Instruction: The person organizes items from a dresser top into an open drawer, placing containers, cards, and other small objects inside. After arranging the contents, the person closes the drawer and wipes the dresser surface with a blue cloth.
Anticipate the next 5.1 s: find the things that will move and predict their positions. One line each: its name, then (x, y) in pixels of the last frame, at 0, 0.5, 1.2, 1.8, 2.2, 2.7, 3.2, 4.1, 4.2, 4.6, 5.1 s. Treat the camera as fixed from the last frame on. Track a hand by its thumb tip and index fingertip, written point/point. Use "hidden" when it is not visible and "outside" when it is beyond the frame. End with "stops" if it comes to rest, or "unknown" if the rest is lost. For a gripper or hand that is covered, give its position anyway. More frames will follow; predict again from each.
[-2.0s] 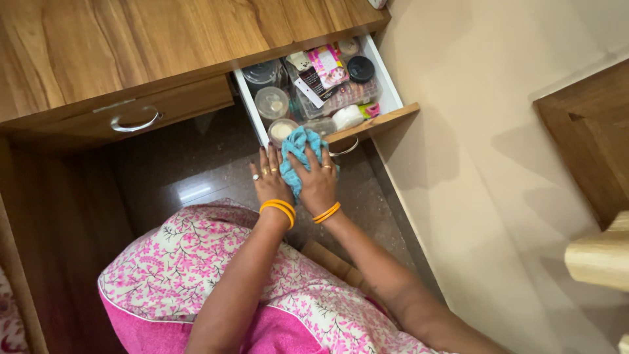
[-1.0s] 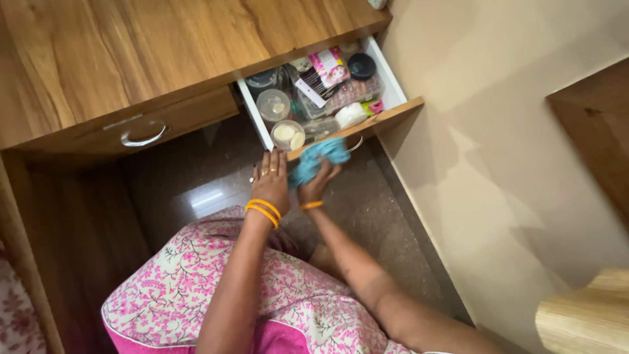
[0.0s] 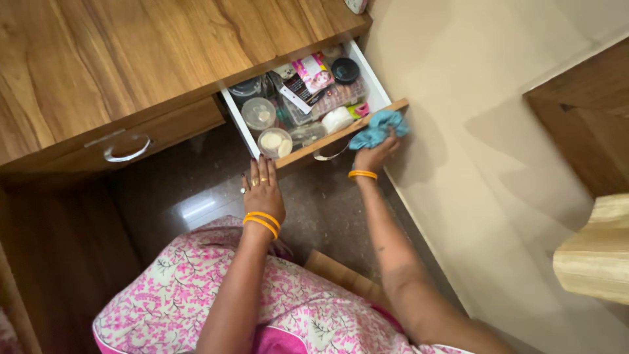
blue cloth: (378, 129) (362, 47) (367, 102) (228, 115) (239, 139) (232, 184) (230, 152) (260, 139) (272, 148) (322, 143) (385, 103)
left hand: (274, 191)/(268, 157) (277, 188)/(270, 158) (279, 186)/(272, 157) (282, 189)/(270, 160) (282, 189)/(275, 172) (283, 189)/(280, 168) (284, 190)/(280, 171) (284, 189)/(277, 165) (283, 185)/(275, 161) (275, 190)/(269, 159) (276, 190)/(267, 159)
right hand: (375, 130)/(393, 122) (372, 55)/(363, 33) (376, 101)/(376, 94) (235, 127)/(237, 122) (219, 162)/(223, 160) (212, 168)/(211, 161) (214, 176)/(213, 173) (269, 159)/(258, 139) (277, 172)/(270, 147) (322, 158)/(319, 140) (382, 117)/(386, 102)

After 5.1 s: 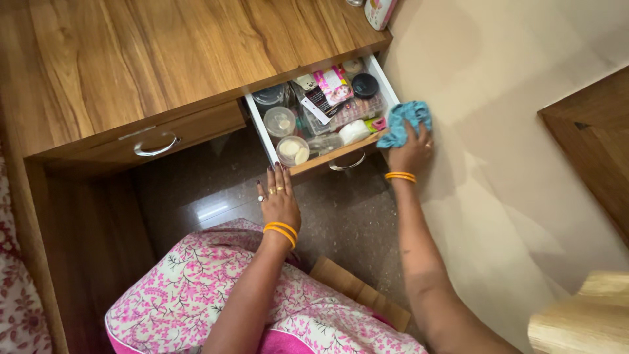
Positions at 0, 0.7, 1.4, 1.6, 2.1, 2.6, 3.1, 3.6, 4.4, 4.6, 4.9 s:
blue cloth: (404, 120) (321, 156) (333, 138) (326, 125) (314, 95) (283, 94) (274, 120) (316, 94) (321, 106) (282, 114) (296, 112)
wooden drawer with white sides: (329, 113) (329, 113) (321, 104) (319, 102) (314, 87) stops
left hand: (289, 197)/(283, 167) (286, 192)/(281, 166) (274, 168)/(268, 140) (270, 158)/(264, 129) (260, 144)/(246, 114) (250, 133)/(233, 107) (245, 142)/(226, 113) (254, 140)/(241, 108) (269, 131)/(258, 102) (273, 138)/(254, 106) (239, 140)/(213, 109)
right hand: (400, 134)/(405, 119) (320, 174)/(317, 154) (325, 151)/(345, 133) (318, 131)/(337, 116) (306, 100)/(323, 85) (268, 99)/(292, 87) (274, 133)/(269, 128) (319, 116)/(314, 101) (317, 101)/(338, 94) (256, 132)/(261, 114) (300, 112)/(310, 99)

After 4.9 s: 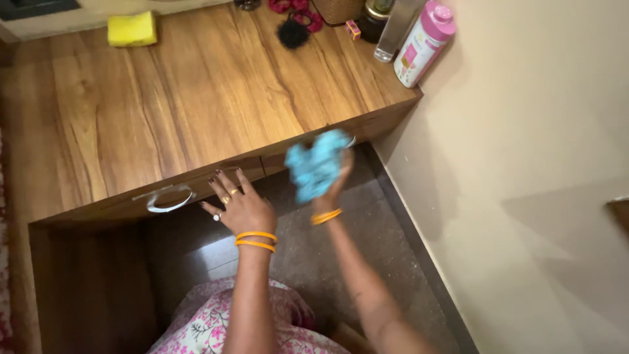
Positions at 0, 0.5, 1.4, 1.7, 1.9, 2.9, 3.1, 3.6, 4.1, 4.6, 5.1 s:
blue cloth: (316, 165) (310, 145) (309, 150) (212, 163) (132, 189) (286, 164) (330, 146) (89, 179) (96, 143) (257, 96) (373, 90)
left hand: (261, 200)/(236, 169) (241, 215)/(209, 186) (224, 217)/(194, 191) (233, 199)/(198, 174) (224, 200)/(188, 178) (223, 231)/(198, 210) (228, 230)/(193, 208) (214, 222)/(189, 212) (206, 200)/(169, 191) (256, 192)/(219, 161) (256, 201)/(221, 171)
right hand: (321, 167)/(331, 153) (299, 153)/(327, 143) (296, 159)/(318, 147) (231, 191)/(246, 175) (199, 203)/(212, 188) (286, 174)/(285, 165) (315, 154)/(342, 148) (107, 217)/(79, 184) (89, 154)/(88, 127) (262, 107)/(259, 80) (371, 98)/(386, 80)

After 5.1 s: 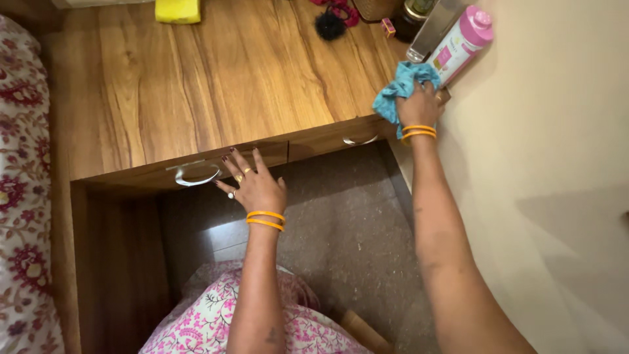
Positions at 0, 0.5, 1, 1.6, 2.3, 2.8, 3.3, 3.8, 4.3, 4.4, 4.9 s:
blue cloth: (402, 88) (313, 123) (345, 160) (379, 140) (333, 113) (246, 103) (129, 138) (279, 102) (378, 100) (357, 105) (291, 136)
left hand: (281, 182)/(252, 149) (274, 173)/(246, 148) (278, 179)/(249, 150) (289, 181)/(261, 150) (270, 153)/(232, 136) (254, 148)/(218, 132) (187, 153)/(155, 151) (254, 139)/(221, 131) (285, 148)/(246, 135) (286, 148)/(248, 134) (286, 165)/(252, 143)
right hand: (400, 95)/(416, 79) (296, 139)/(321, 125) (351, 161)/(351, 157) (387, 131)/(394, 123) (344, 109)/(335, 98) (230, 115)/(236, 82) (132, 161)/(114, 131) (280, 110)/(279, 86) (380, 102)/(394, 89) (355, 107)/(372, 94) (281, 148)/(307, 130)

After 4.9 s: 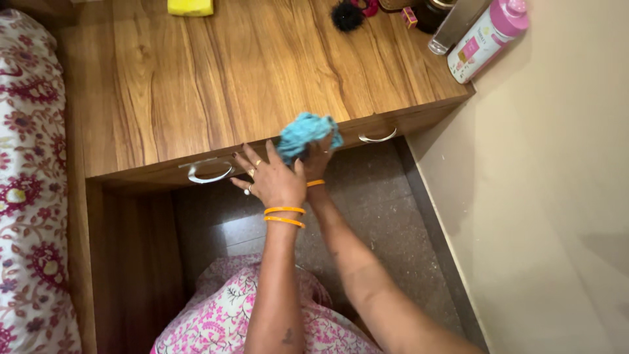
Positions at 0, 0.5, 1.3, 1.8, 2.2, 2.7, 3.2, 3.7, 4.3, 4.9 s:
blue cloth: (306, 134) (435, 106) (276, 156) (308, 91) (153, 128) (131, 173) (208, 187) (304, 161) (269, 124) (254, 125)
left hand: (300, 164)/(265, 142) (300, 168)/(268, 146) (271, 161)/(229, 147) (256, 157)/(213, 147) (197, 164)/(156, 159) (209, 169)/(169, 165) (248, 188)/(210, 175) (259, 196)/(224, 179) (278, 197)/(254, 178) (263, 196)/(245, 176)
right hand: (295, 146)/(321, 127) (435, 105)/(456, 103) (283, 166)/(284, 157) (282, 110)/(292, 85) (148, 166)/(136, 137) (175, 212)/(160, 196) (236, 198)/(230, 189) (317, 179)/(305, 163) (270, 146)/(256, 126) (259, 153)/(239, 133)

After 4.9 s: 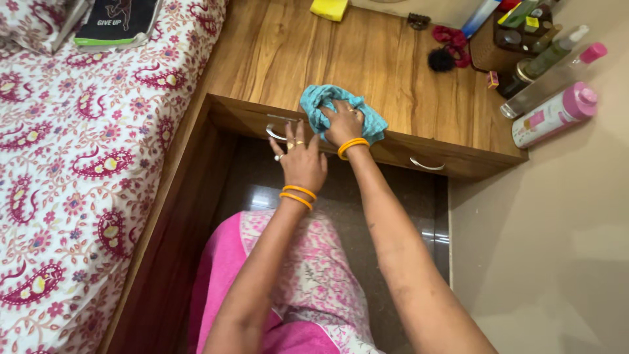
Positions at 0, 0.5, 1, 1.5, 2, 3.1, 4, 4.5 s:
blue cloth: (334, 108) (335, 109) (279, 122) (100, 145) (36, 116) outside outside hidden
left hand: (322, 156)/(317, 135) (273, 175)/(272, 143) (207, 205)/(197, 162) (102, 325)/(74, 273) (111, 337)/(114, 312) (23, 234)/outside outside unknown
right hand: (328, 131)/(321, 109) (330, 126)/(322, 110) (291, 127)/(274, 115) (143, 152)/(102, 151) (76, 114)/(32, 115) (21, 47)/outside outside unknown

